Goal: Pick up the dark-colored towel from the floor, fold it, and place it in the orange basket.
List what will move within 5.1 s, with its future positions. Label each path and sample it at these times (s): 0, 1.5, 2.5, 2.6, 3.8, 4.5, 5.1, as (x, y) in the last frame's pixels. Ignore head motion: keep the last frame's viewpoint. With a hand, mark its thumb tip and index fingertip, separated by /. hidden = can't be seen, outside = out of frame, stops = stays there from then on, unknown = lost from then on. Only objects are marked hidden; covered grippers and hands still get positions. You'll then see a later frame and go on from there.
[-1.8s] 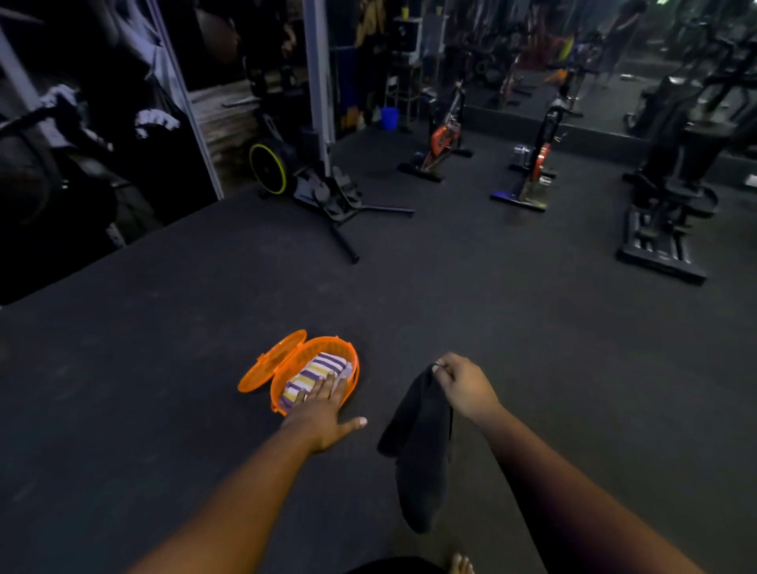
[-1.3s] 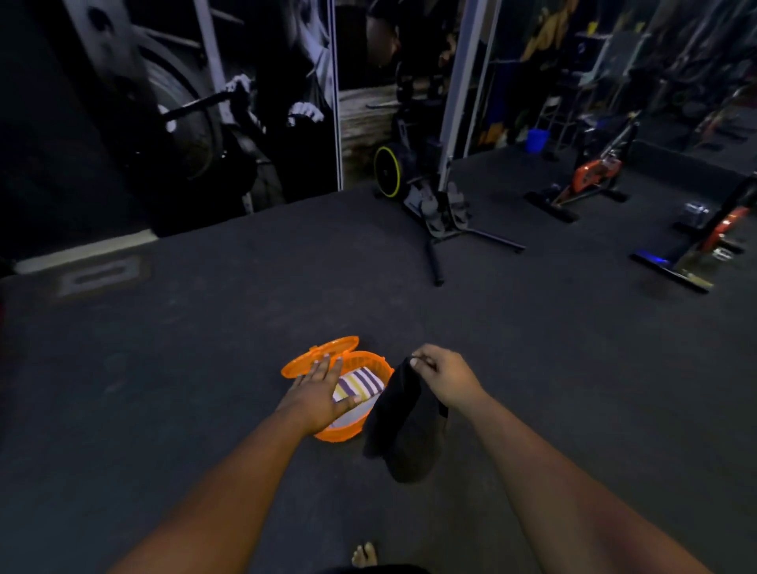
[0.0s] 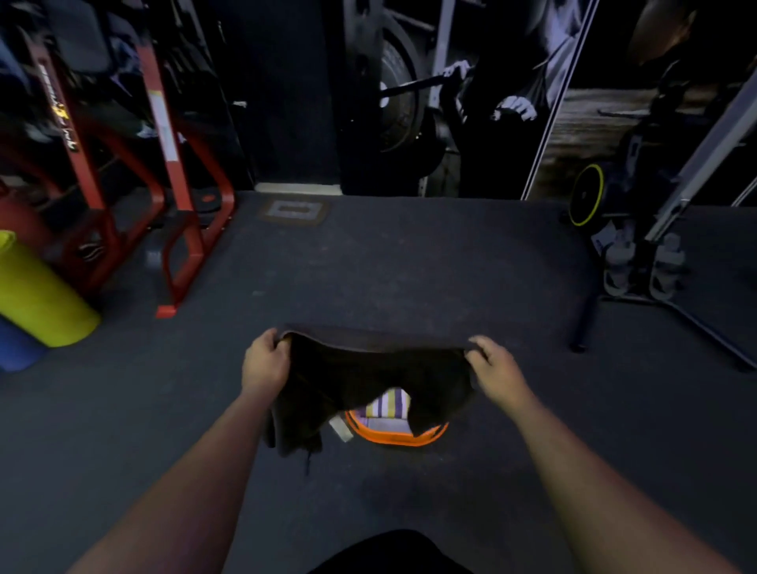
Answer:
dark gray towel: (367, 374) (375, 379) (360, 400) (360, 398) (379, 397) (365, 400) (370, 397)
left hand: (282, 342)/(287, 343) (364, 346)/(348, 327) (314, 337)/(300, 327) (292, 325)/(286, 317) (319, 315)/(323, 318) (364, 331)/(380, 333) (334, 322)/(339, 319)
right hand: (465, 353)/(458, 349) (433, 336)/(433, 338) (427, 338)/(447, 332) (436, 352)/(448, 340) (432, 347)/(419, 331) (378, 326)/(381, 327) (401, 348)/(422, 350)

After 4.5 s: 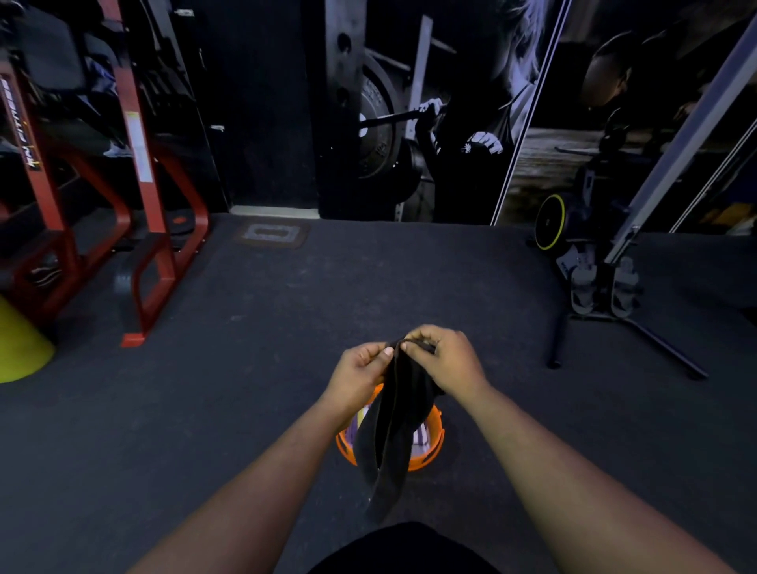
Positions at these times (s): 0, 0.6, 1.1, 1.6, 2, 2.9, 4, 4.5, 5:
dark gray towel: (395, 420) (395, 418) (386, 404) (389, 350) (404, 392) (408, 359) (405, 354) (404, 348) (404, 345)
left hand: (391, 351)/(404, 353) (356, 344)/(361, 340) (334, 325)/(337, 330) (344, 240)/(356, 243) (365, 318)/(369, 308) (368, 322)/(371, 313) (360, 280)/(363, 285) (356, 266)/(353, 270) (353, 260)/(353, 262)
right hand: (404, 346)/(406, 347) (424, 367)/(441, 368) (456, 354)/(465, 348) (414, 355)/(415, 339) (452, 289)/(449, 284) (464, 325)/(454, 317) (469, 306)/(466, 308) (472, 297)/(473, 297) (475, 292)/(480, 289)

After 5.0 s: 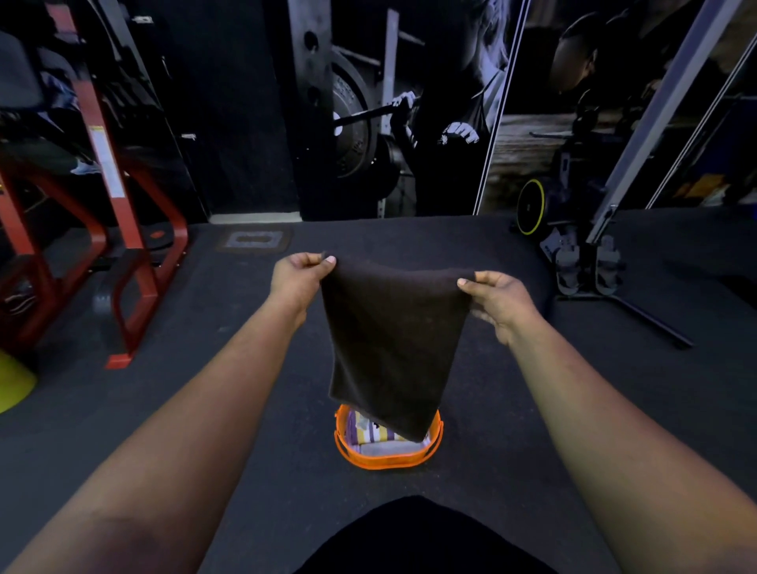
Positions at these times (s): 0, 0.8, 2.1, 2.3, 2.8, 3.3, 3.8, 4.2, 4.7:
dark gray towel: (392, 343) (395, 306) (383, 358) (381, 349) (390, 399) (401, 418) (389, 436) (392, 445) (390, 454)
left hand: (333, 261)/(333, 263) (329, 225)/(305, 221) (317, 304)/(296, 294) (322, 346)/(312, 300) (338, 367)/(343, 353) (367, 385)/(373, 381) (364, 460)/(363, 459) (372, 447)/(374, 428) (383, 427)/(373, 414)
right hand: (458, 283)/(464, 279) (473, 246)/(497, 231) (420, 318)/(437, 313) (415, 332)/(423, 305) (418, 368)/(421, 354) (428, 371)/(420, 372) (420, 419)/(409, 410) (412, 439)/(407, 431) (395, 426)/(399, 413)

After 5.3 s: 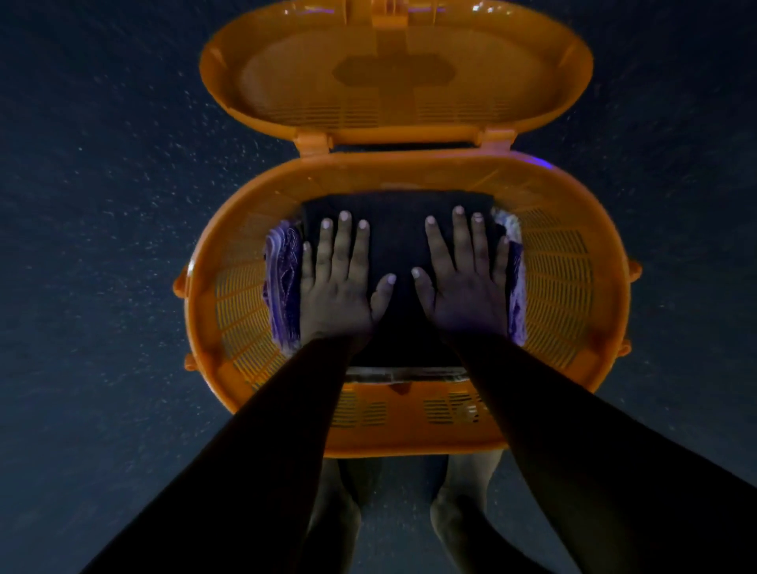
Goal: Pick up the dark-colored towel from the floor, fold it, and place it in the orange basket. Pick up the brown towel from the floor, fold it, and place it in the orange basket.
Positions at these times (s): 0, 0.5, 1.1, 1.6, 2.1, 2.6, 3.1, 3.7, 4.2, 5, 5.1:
dark gray towel: (399, 276) (409, 300) stops
left hand: (385, 274)/(355, 226) (334, 506)/(236, 360) unknown
right hand: (421, 269)/(441, 222) (448, 452)/(490, 310) unknown

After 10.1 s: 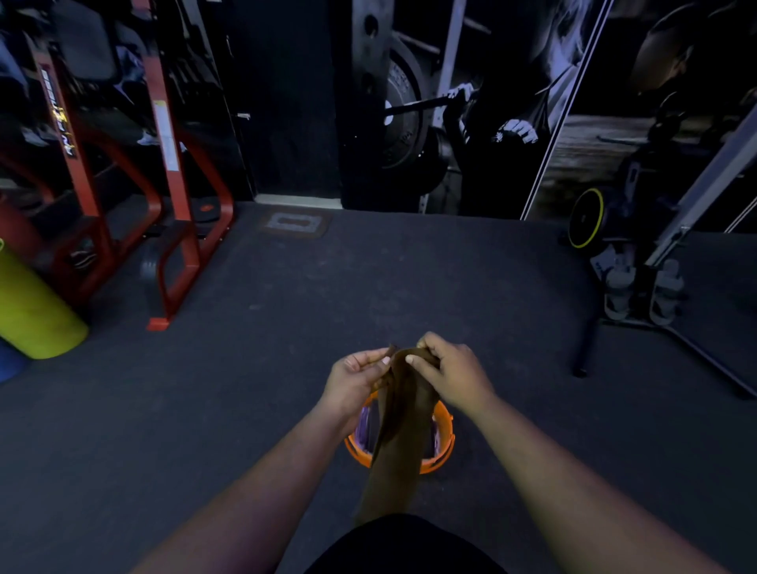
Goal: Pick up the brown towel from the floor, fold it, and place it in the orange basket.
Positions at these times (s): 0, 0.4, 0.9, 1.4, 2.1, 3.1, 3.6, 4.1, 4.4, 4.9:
brown towel: (400, 432) (393, 437) (386, 423) (392, 396) (395, 391) (406, 377) (397, 357) (411, 334) (415, 330) (422, 338)
left hand: (388, 363)/(393, 353) (388, 364)/(389, 350) (352, 354)/(359, 342) (355, 333)/(362, 325) (350, 307)/(348, 288) (383, 339)/(390, 332) (369, 287)/(369, 275) (382, 277)/(380, 278) (386, 275)/(386, 260) (377, 265)/(356, 247)
right hand: (410, 359)/(424, 360) (392, 360)/(405, 357) (425, 392)/(439, 381) (453, 347)/(468, 348) (462, 322)/(468, 318) (457, 302)/(449, 298) (457, 308)/(452, 299) (478, 271)/(471, 268) (477, 288)/(475, 283) (476, 290)/(496, 268)

